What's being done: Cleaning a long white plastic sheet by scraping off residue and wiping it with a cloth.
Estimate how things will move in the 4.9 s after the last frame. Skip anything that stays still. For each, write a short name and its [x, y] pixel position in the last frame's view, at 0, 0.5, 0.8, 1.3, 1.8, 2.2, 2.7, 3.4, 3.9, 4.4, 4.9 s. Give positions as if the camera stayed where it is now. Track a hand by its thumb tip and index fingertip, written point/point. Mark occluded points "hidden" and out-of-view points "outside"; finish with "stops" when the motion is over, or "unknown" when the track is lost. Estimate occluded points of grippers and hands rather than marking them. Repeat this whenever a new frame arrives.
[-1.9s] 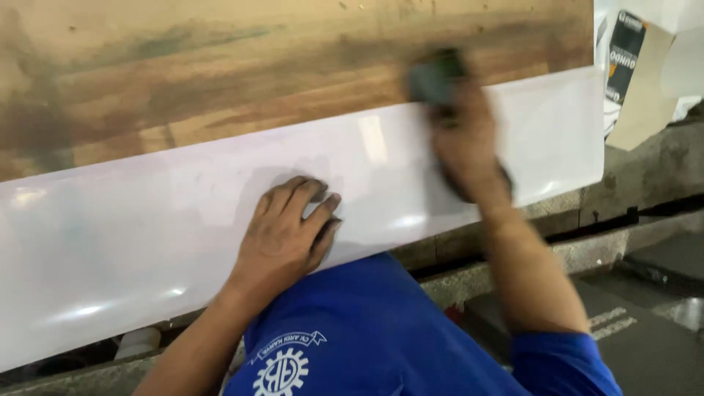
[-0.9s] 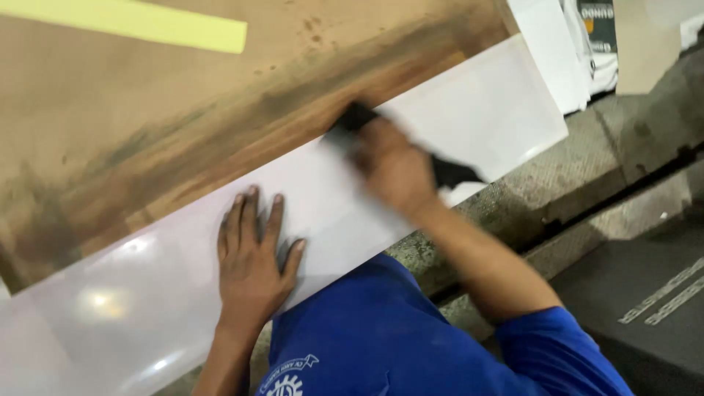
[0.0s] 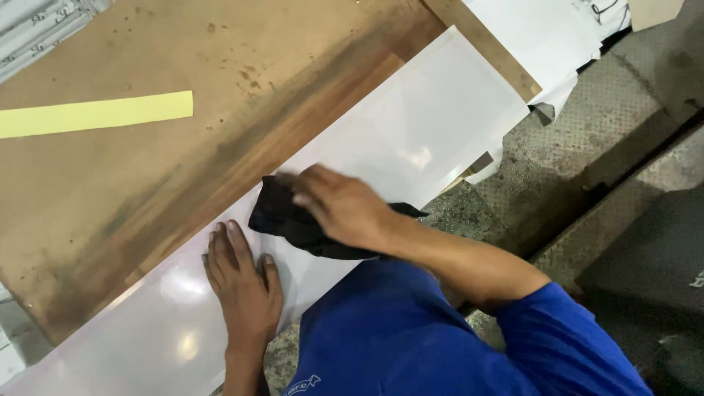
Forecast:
long white plastic sheet: [242, 270] [228, 279] [226, 270] [221, 271] [225, 273] [223, 272] [215, 279] [221, 276] stops
scraper with black and yellow handle: [319, 196] [417, 107] [410, 96] [413, 91] [405, 103] [404, 106] [394, 110] [383, 123] [381, 127] [378, 125] [380, 119]
left hand: [266, 259]/[232, 225] [276, 261]/[272, 218] [277, 260]/[272, 218] stops
right hand: [307, 200]/[295, 168] [412, 109]/[405, 89] [401, 103]/[395, 84] [406, 101]/[401, 83] [394, 111]/[390, 94] [392, 111]/[388, 93] [382, 118]/[379, 101] [374, 125]/[370, 110] [374, 128]/[371, 118] [372, 128]/[373, 118] [367, 120]/[370, 110]

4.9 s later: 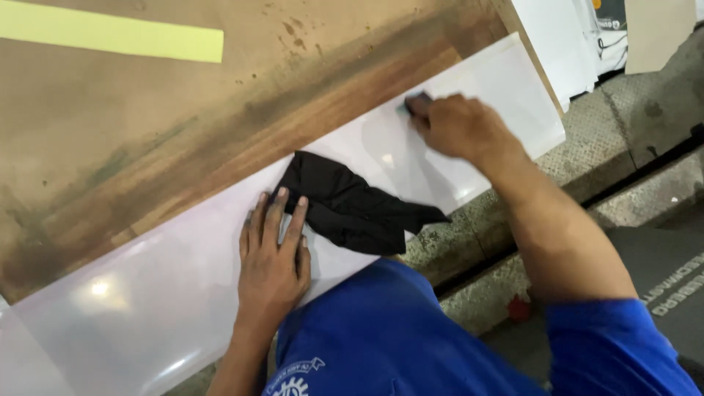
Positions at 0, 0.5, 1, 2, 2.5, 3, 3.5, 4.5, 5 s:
long white plastic sheet: [236, 253] [221, 260] [210, 272] [220, 272] [217, 287] [224, 262] [221, 271] [258, 243] [269, 229]
black cloth: [350, 207] [350, 207] [355, 205] [437, 129] [293, 93] [297, 81] [300, 160] [293, 250] [462, 124]
scraper with black and yellow handle: [432, 116] [430, 119] [330, 187] [416, 99] [261, 28] [279, 15] [283, 23] stops
left hand: [302, 241]/[302, 198] [299, 238]/[283, 193] [296, 235]/[255, 201] [300, 233]/[265, 199] [328, 291]/[305, 256] [303, 294]/[302, 262] [187, 287]/[126, 277] [167, 284]/[118, 268] [175, 282]/[118, 267]
right hand: [415, 113]/[415, 101] [399, 112]/[397, 99] [329, 197]/[326, 150] [410, 109]/[418, 74] [244, 54]/[249, 20] [268, 24]/outside [254, 198]/[219, 172] [264, 286]/[228, 253] [428, 120]/[447, 78]

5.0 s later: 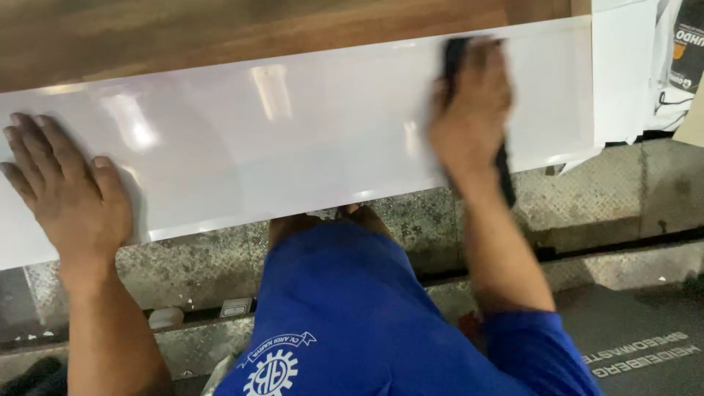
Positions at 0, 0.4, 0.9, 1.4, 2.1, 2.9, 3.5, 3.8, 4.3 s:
long white plastic sheet: [225, 143] [233, 141] [193, 161] [168, 175] [128, 209] [160, 208] [137, 216] [148, 216] [160, 214]
black cloth: [473, 110] [454, 114] [365, 96] [178, 106] [98, 120] outside [42, 147] [64, 180] [26, 99]
left hand: [96, 155]/[37, 115] [112, 153]/[52, 116] [109, 209]/[79, 164] [93, 220]/[96, 211] [25, 224]/[90, 165] [24, 247]/[17, 245] [46, 247]/outside [51, 242]/outside [57, 244]/[1, 232]
right hand: [434, 87]/[471, 45] [428, 108]/[444, 64] [319, 87]/[322, 51] [102, 135]/[63, 97] outside outside outside [7, 231]/outside outside

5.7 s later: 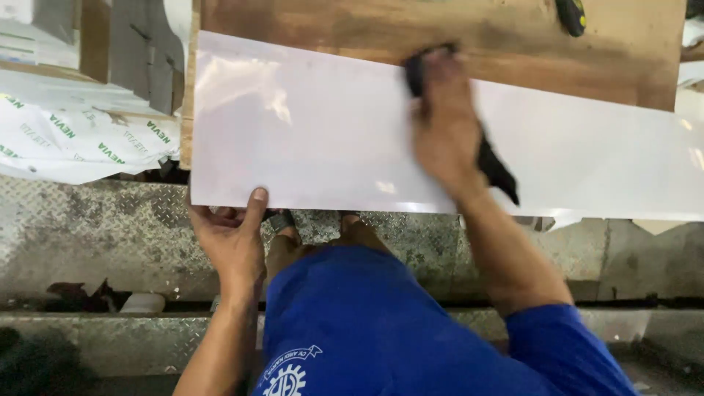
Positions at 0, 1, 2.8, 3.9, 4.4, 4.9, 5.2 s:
long white plastic sheet: [495, 148] [482, 147] [428, 137] [502, 158] [413, 50] [440, 144] [457, 134]
black cloth: [456, 121] [526, 167] [594, 95] [654, 216] [694, 197] outside [634, 148]
left hand: [262, 192]/[209, 172] [264, 194]/[211, 171] [181, 173]/[155, 149] [133, 173]/[96, 140] unknown
right hand: [416, 107]/[430, 65] [514, 174]/[530, 148] [594, 123]/[606, 95] [633, 217]/[669, 180] [689, 187]/[687, 171] outside [631, 131]/[653, 113]

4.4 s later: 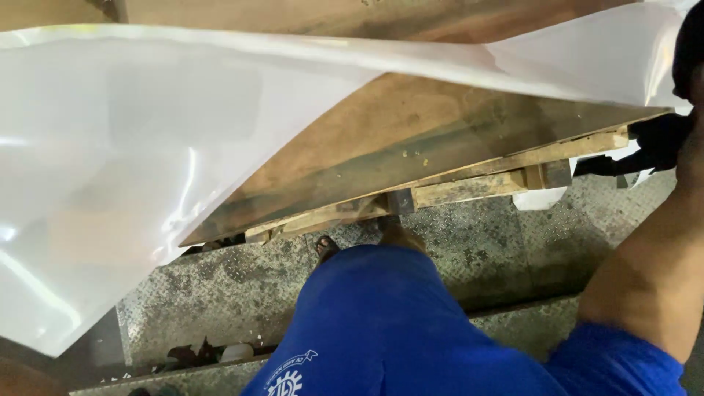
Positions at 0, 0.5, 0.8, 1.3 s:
long white plastic sheet: [330, 72] [352, 143] [399, 126] [426, 117]
black cloth: [684, 93] [678, 78] [516, 78] [329, 143]
right hand: [667, 86]/[666, 68] [666, 66]/[671, 47] [499, 65]/[517, 38] [281, 160]/[267, 126]

